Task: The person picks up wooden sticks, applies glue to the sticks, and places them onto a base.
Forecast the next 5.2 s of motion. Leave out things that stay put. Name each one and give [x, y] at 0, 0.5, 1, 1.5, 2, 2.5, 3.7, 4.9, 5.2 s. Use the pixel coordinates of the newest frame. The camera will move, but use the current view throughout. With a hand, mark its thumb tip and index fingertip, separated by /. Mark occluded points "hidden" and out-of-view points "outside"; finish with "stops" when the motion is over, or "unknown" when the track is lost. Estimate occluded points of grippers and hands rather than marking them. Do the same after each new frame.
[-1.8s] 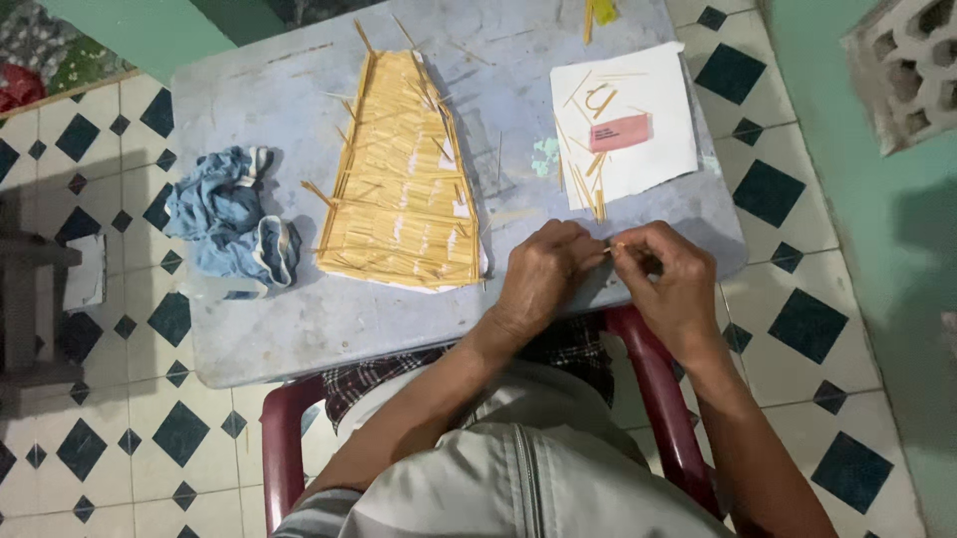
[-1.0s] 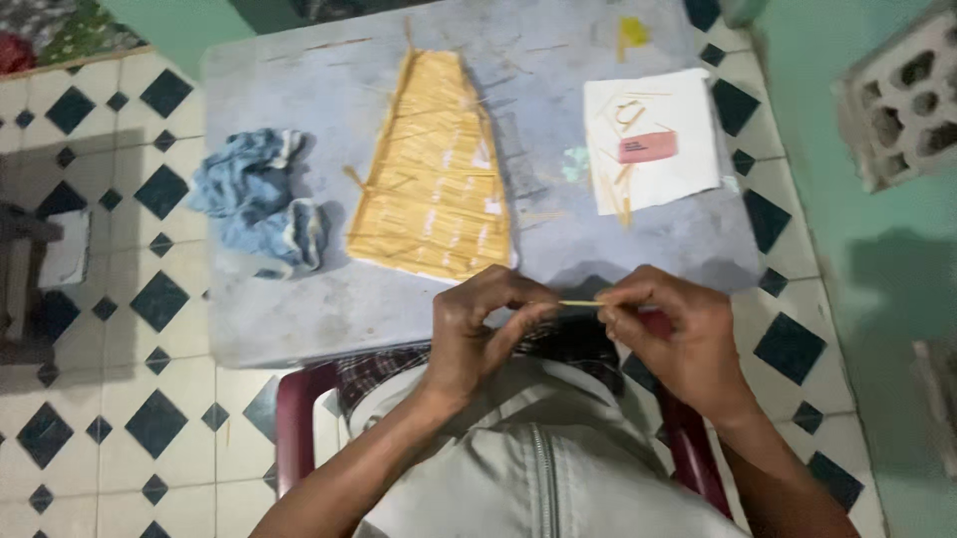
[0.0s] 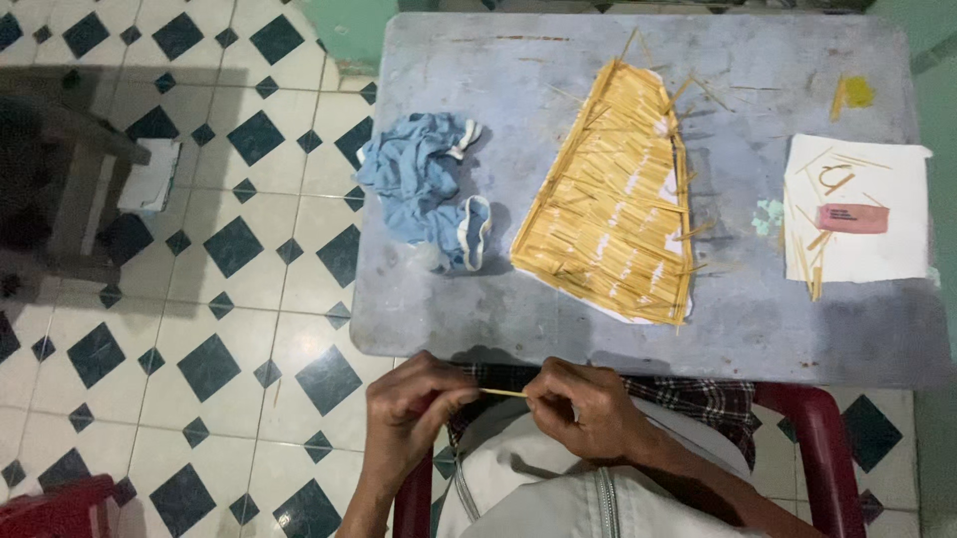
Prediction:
small bunch of thin wooden sticks: [502, 393] [529, 363] [544, 347] [536, 338] [528, 330] [474, 301] [472, 314] [468, 302] [469, 300]
clear glue bottle with blue label: [422, 260] [422, 260] [441, 257] [392, 282] [414, 267] [358, 347] [375, 341] [387, 349] [393, 344]
left hand: [470, 388]/[472, 390] [459, 285]/[399, 247] [463, 261]/[450, 241] [422, 287]/[400, 263] [423, 284]/[398, 254] [376, 361]/[354, 319] [372, 368]/[367, 357] [397, 372]/[394, 364] [404, 374]/[399, 369]
right hand: [533, 397]/[532, 404] [558, 374]/[563, 382] [569, 359]/[575, 366] [564, 349]/[567, 360] [556, 345]/[561, 355] [510, 318]/[515, 325] [497, 326]/[515, 342] [493, 321]/[507, 333] [495, 313]/[503, 326]

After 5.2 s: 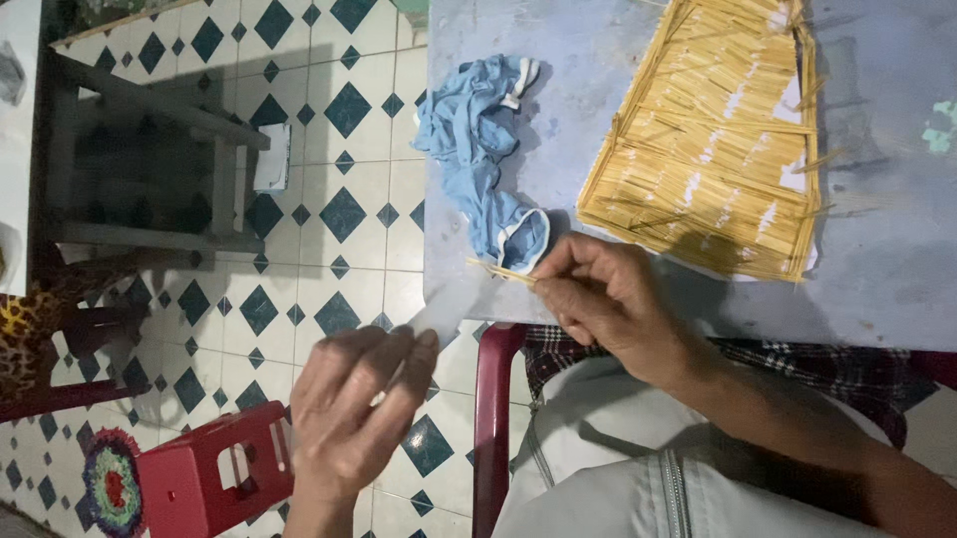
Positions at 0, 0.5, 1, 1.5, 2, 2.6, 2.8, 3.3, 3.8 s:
small bunch of thin wooden sticks: [507, 273] [502, 266] [515, 264] [524, 256] [542, 256] [487, 268] [485, 271] [486, 267] [491, 276]
clear glue bottle with blue label: [432, 321] [455, 325] [446, 347] [469, 329] [429, 315] [408, 334] [406, 334] [418, 335] [414, 325]
left hand: [443, 351]/[432, 348] [444, 361]/[452, 358] [433, 355]/[436, 362] [462, 348]/[458, 357] [425, 334]/[413, 333] [412, 343]/[407, 325] [420, 340]/[408, 322] [423, 342]/[414, 330] [411, 336]/[409, 323]
right hand: [535, 286]/[545, 299] [541, 279]/[548, 288] [551, 274]/[556, 285] [564, 270]/[568, 280] [574, 269]/[582, 285] [519, 282]/[533, 292] [519, 287]/[528, 298] [524, 284]/[532, 291] [527, 292]/[534, 304]

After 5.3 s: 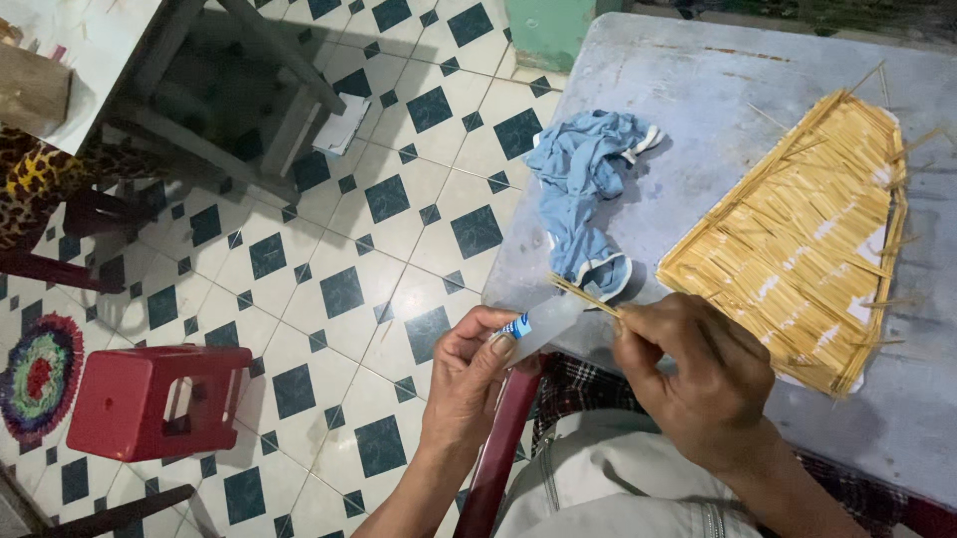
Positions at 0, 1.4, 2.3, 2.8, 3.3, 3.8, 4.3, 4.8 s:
small bunch of thin wooden sticks: [588, 297] [624, 306] [660, 342] [675, 339] [676, 345] [713, 378] [727, 383] [726, 371]
clear glue bottle with blue label: [523, 330] [520, 298] [603, 275] stops
left hand: [508, 338]/[519, 327] [528, 308]/[525, 294] [657, 365]/[659, 347] [689, 363]/[695, 352] [681, 365]/[687, 368] [701, 394]/[712, 400] [706, 398]/[714, 406] [712, 406]/[715, 411]
right hand: [634, 313]/[630, 324] [658, 332]/[660, 346] [706, 370]/[710, 374] [708, 381]/[720, 376] [750, 383]/[749, 373] [739, 402]/[727, 388] [726, 402]/[716, 399] [720, 384]/[722, 388]

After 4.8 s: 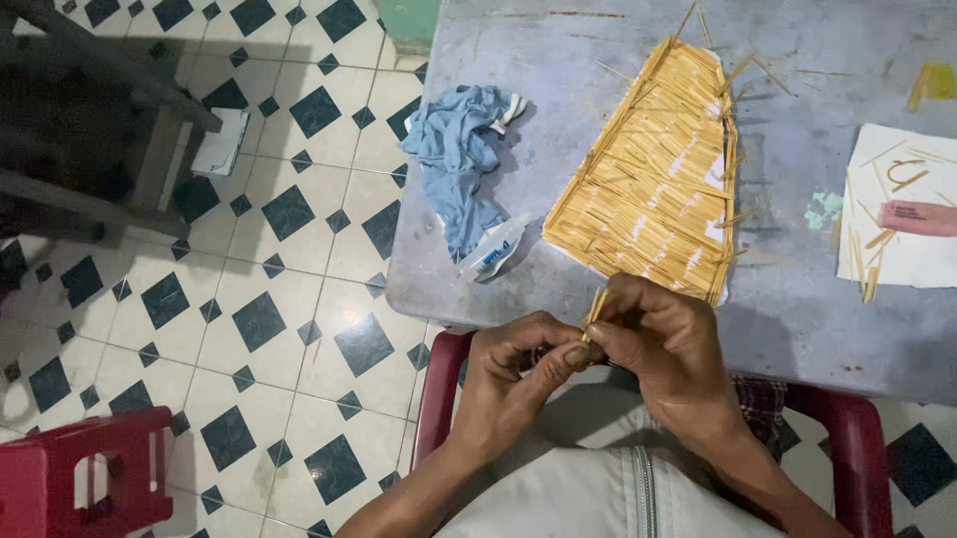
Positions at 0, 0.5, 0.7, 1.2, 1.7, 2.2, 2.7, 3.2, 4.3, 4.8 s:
small bunch of thin wooden sticks: [594, 314] [607, 317] [602, 320] [584, 320] [566, 330] [565, 340] [589, 347] [618, 351] [626, 314] [635, 331]
left hand: [582, 349]/[591, 353] [581, 360]/[599, 354] [589, 366]/[596, 360] [560, 362]/[543, 322] [571, 340]/[561, 336] [556, 341]/[562, 343] [572, 355]/[584, 348] [584, 337]/[592, 339] [613, 317]/[608, 316] [613, 317]/[608, 321]
right hand: [592, 327]/[596, 330] [607, 320]/[598, 321] [604, 325]/[592, 325] [582, 336]/[594, 348] [574, 336]/[577, 338] [577, 337]/[583, 344] [600, 343]/[606, 356] [636, 359]/[643, 363] [655, 304]/[655, 310] [659, 322]/[664, 337]

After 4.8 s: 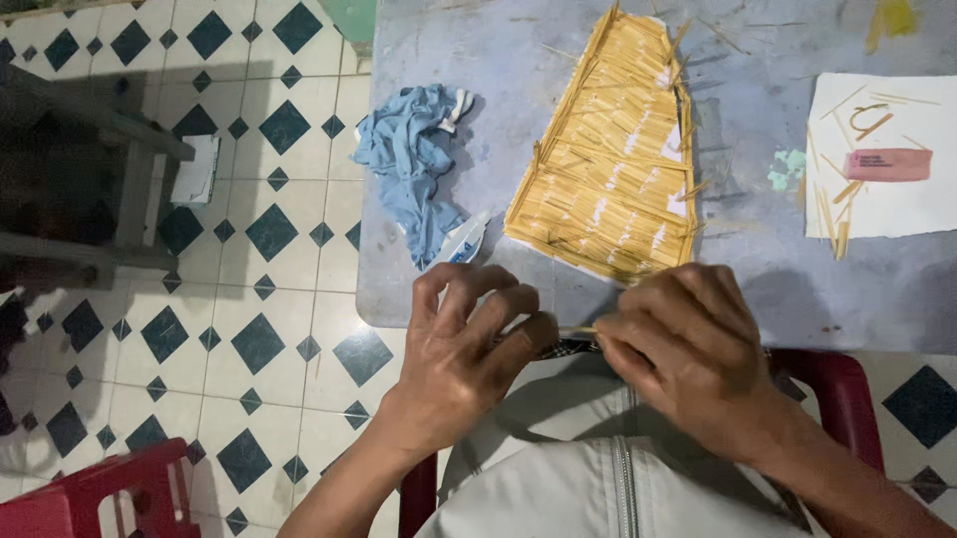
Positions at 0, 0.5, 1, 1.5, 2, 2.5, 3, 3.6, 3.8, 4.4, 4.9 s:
small bunch of thin wooden sticks: [577, 330] [582, 336] [611, 220] [654, 87] [694, 88] [686, 109] [615, 136] [582, 139] [573, 136] stops
left hand: [550, 320]/[547, 325] [547, 342]/[554, 334] [567, 220]/[573, 227] [612, 52]/[609, 73] [658, 48]/[643, 71] [649, 82]/[641, 115] [562, 92]/[566, 117] [517, 109]/[519, 106] [520, 112]/[535, 109] [542, 127]/[551, 115] [549, 120]/[551, 119]
right hand: [603, 317]/[609, 332] [605, 335]/[612, 345] [637, 209]/[644, 223] [681, 96]/[682, 87] [726, 93]/[733, 104] [726, 120]/[741, 127] [654, 149]/[663, 155] [621, 140]/[630, 154] [610, 138]/[621, 154] [603, 139]/[614, 148] [605, 140]/[613, 147]

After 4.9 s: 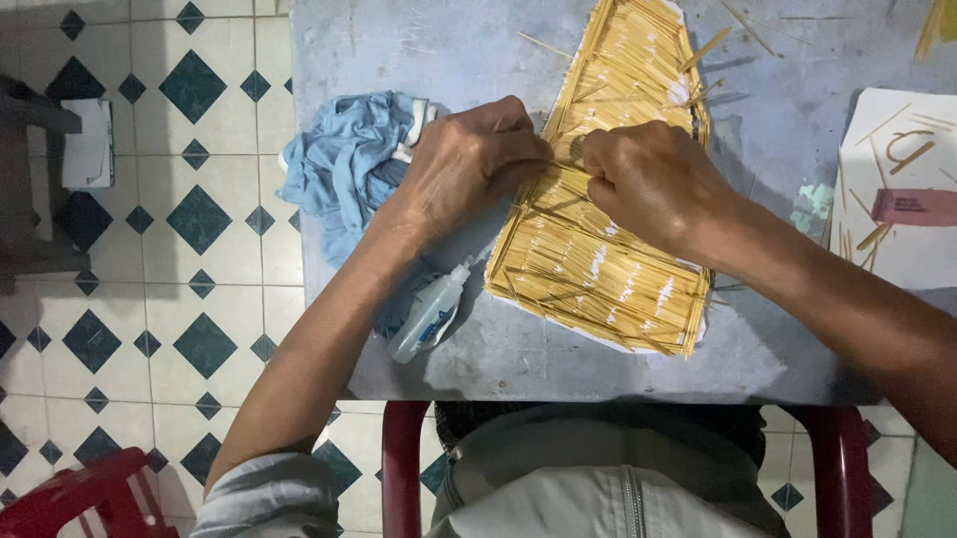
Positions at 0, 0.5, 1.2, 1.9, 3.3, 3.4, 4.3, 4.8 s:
left hand: [544, 162]/[546, 158] [529, 155]/[537, 160] [539, 155]/[549, 152] [547, 156]/[520, 174] [547, 157]/[540, 156] [547, 155]/[537, 155] [531, 150]/[516, 158] [486, 140]/[507, 139]
right hand: [610, 173]/[622, 188] [609, 171]/[619, 191] [607, 178]/[611, 184] [611, 179]/[612, 189] [600, 177]/[609, 190] [602, 179]/[609, 191] [619, 170]/[619, 184] [623, 167]/[613, 168]

